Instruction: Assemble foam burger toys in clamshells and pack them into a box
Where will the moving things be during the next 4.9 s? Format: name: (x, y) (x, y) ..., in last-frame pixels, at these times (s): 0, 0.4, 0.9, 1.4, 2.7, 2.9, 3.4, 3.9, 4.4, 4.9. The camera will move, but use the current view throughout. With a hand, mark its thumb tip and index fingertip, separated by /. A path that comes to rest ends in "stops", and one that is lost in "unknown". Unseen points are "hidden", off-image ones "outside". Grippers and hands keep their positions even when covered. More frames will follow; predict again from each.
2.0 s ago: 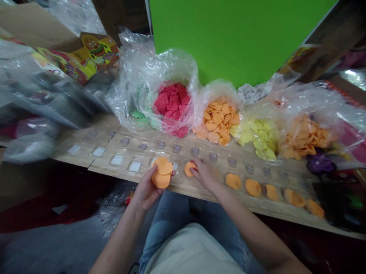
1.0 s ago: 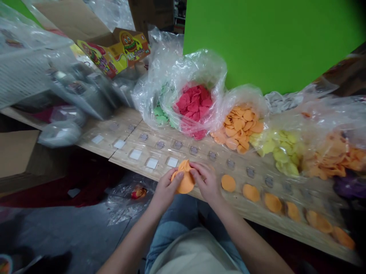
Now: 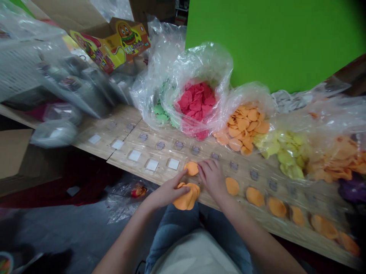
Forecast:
stack of orange foam discs: (186, 196) (175, 183) (164, 173) (160, 171) (131, 185) (146, 192) (169, 187) (148, 181) (143, 185) hidden
left hand: (188, 188)/(190, 171) (172, 176)/(177, 169) (157, 168)/(168, 165) (165, 177)/(164, 160) (128, 180)/(137, 174) (144, 187)/(154, 180) (169, 182)/(168, 162) (148, 179)/(148, 170) (128, 178)/(133, 175) unknown
right hand: (197, 170)/(194, 165) (192, 172)/(188, 166) (170, 183)/(163, 172) (171, 172)/(169, 173) (173, 161)/(175, 152) (174, 162)/(172, 157) (177, 165)/(177, 157) (159, 167)/(156, 173) (153, 161)/(154, 165) (151, 163)/(150, 161)

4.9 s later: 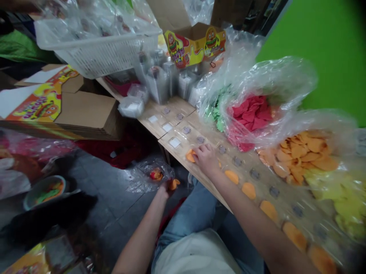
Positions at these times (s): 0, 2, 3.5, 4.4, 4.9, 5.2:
small bunch of orange foam discs: hidden hidden (184, 151) (145, 139) (140, 147) (145, 143)
orange foam disc: hidden hidden (230, 153) (166, 125) stops
right hand: (194, 155)/(193, 152) (289, 167)/(292, 163) (241, 149)/(237, 146) (160, 129)/(159, 128) (155, 124)/(158, 127) (159, 121)/(159, 126)

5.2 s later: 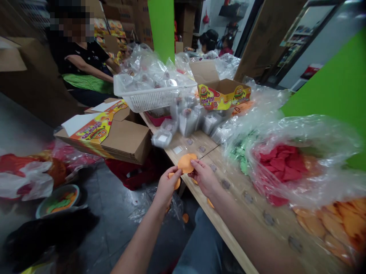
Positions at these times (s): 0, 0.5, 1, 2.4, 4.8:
small bunch of orange foam discs: (174, 180) (174, 180) (167, 152) (276, 219) hidden
orange foam disc: (187, 163) (181, 155) (176, 150) (207, 154) hidden
left hand: (183, 170)/(182, 168) (176, 172)/(176, 167) (173, 151)/(171, 146) (283, 221)/(273, 208) outside
right hand: (192, 161)/(189, 163) (186, 177)/(185, 165) (177, 148)/(177, 149) (287, 222)/(279, 222) outside

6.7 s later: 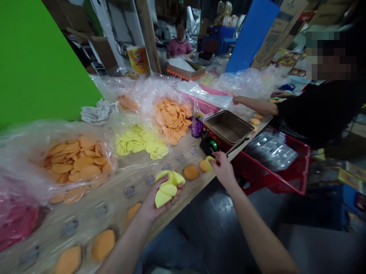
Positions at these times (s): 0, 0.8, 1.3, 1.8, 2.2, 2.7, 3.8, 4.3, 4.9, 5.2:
bunch of yellow foam discs: (168, 188) (173, 205) (160, 199) (163, 202) (159, 205) (151, 213) (139, 218) (102, 248) (85, 264) (67, 271)
yellow foam disc: hidden (178, 190) (196, 166) (194, 170) (192, 174) stops
yellow foam disc: hidden hidden hidden hidden hidden (169, 183) (175, 185) stops
yellow foam disc: hidden hidden hidden hidden hidden hidden hidden hidden (140, 200) (139, 216)
left hand: (170, 177)/(176, 175) (183, 200)/(189, 194) (163, 191)/(171, 192) (169, 191)/(171, 189) (161, 185)/(170, 192) (161, 193)/(163, 191) (148, 206)/(150, 199) (114, 228)/(116, 224) (93, 236)/(99, 226) (68, 253)/(80, 243)
right hand: (209, 160)/(211, 155) (178, 183)/(173, 180) (196, 162)/(197, 158) (179, 174)/(177, 172) (167, 188)/(165, 184) (173, 174)/(172, 175) (168, 197)/(166, 186) (156, 204)/(151, 192) (133, 206)/(135, 205) (133, 215)/(131, 212)

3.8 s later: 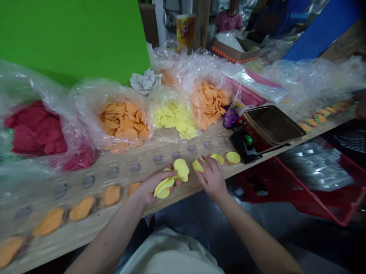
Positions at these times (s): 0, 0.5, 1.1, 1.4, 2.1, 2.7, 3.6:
bunch of yellow foam discs: (170, 180) (140, 191) (127, 197) (115, 197) (108, 201) hidden hidden
yellow foam disc: hidden hidden (165, 168) (160, 181) stops
yellow foam disc: hidden hidden hidden hidden hidden (81, 202) (103, 202)
left hand: (180, 173)/(180, 169) (149, 181)/(150, 178) (134, 181)/(137, 175) (116, 185)/(124, 182) (118, 198)/(119, 197) (94, 200)/(99, 191) (90, 218)/(96, 205)
right hand: (194, 172)/(193, 162) (181, 175)/(178, 164) (165, 169)/(166, 169) (161, 177)/(159, 174) (138, 191)/(138, 185) (157, 193)/(158, 186) (112, 199)/(111, 197)

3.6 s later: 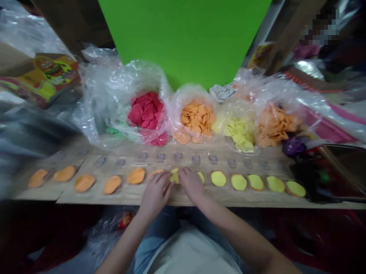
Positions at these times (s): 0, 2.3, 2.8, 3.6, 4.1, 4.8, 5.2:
bunch of yellow foam discs: hidden hidden (173, 167) (123, 188) (106, 190) (78, 200) (57, 211)
yellow foam disc: hidden hidden (182, 148) hidden hidden hidden (145, 180)
yellow foam disc: hidden hidden hidden hidden (118, 178) (128, 180) (127, 179)
left hand: (172, 184)/(173, 176) (224, 136)/(230, 139) (164, 157)/(172, 157) (122, 181)/(126, 175) (110, 181)/(116, 178) (83, 191)/(88, 189) (58, 197)/(68, 194)

